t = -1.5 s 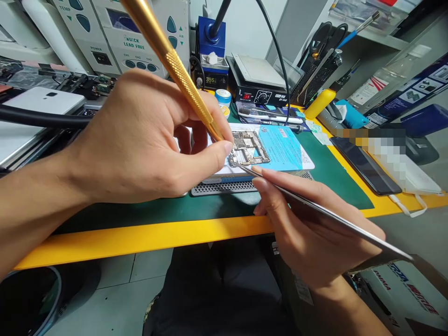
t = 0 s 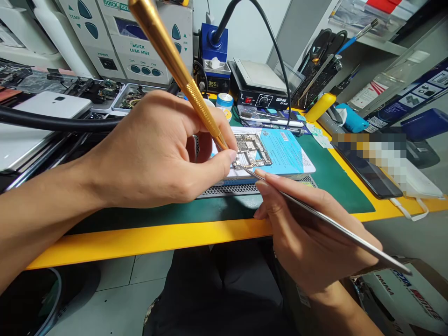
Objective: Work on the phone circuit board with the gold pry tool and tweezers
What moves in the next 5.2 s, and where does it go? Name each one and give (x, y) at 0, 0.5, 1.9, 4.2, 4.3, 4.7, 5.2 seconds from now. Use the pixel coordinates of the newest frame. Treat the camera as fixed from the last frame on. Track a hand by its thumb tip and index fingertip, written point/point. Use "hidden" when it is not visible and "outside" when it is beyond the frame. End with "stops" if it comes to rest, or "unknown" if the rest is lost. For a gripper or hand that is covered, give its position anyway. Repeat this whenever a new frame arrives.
gold pry tool: (181, 77) (180, 78) (189, 90) hidden (148, 105) (159, 119) (159, 117)
silver tweezers: (323, 218) (325, 204) (325, 190) (319, 105) (320, 106) (316, 116) (310, 121)
left hand: (235, 149)/(233, 149) (231, 150)/(232, 153) (233, 152)/(237, 159) unknown
right hand: (262, 192)/(267, 174) (266, 184)/(273, 171) (270, 171)/(272, 165) (290, 113)/(283, 123) (292, 112)/(287, 123) (285, 128)/(279, 130) (279, 133)/(274, 137)

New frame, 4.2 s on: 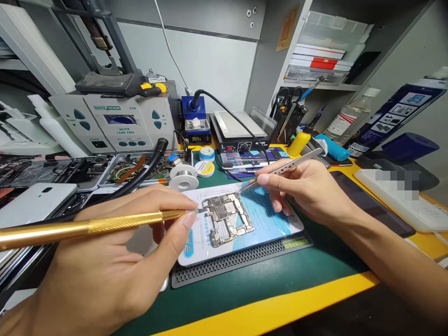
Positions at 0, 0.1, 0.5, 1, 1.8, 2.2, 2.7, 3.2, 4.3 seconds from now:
gold pry tool: hidden (101, 228) (114, 235) (115, 233) (130, 206) (135, 204) (137, 204) (138, 204) (130, 195)
silver tweezers: (283, 169) (284, 171) (281, 186) (277, 190) (279, 188) (279, 187) (279, 186) (275, 190) (275, 190)
right hand: (258, 179)/(257, 183) (259, 180)/(259, 185) (253, 200)/(251, 198) (249, 205)/(248, 205) (249, 202)/(248, 203) (251, 206)/(249, 201) (248, 199)/(245, 200) (244, 206)/(242, 204) (243, 208)/(243, 206)

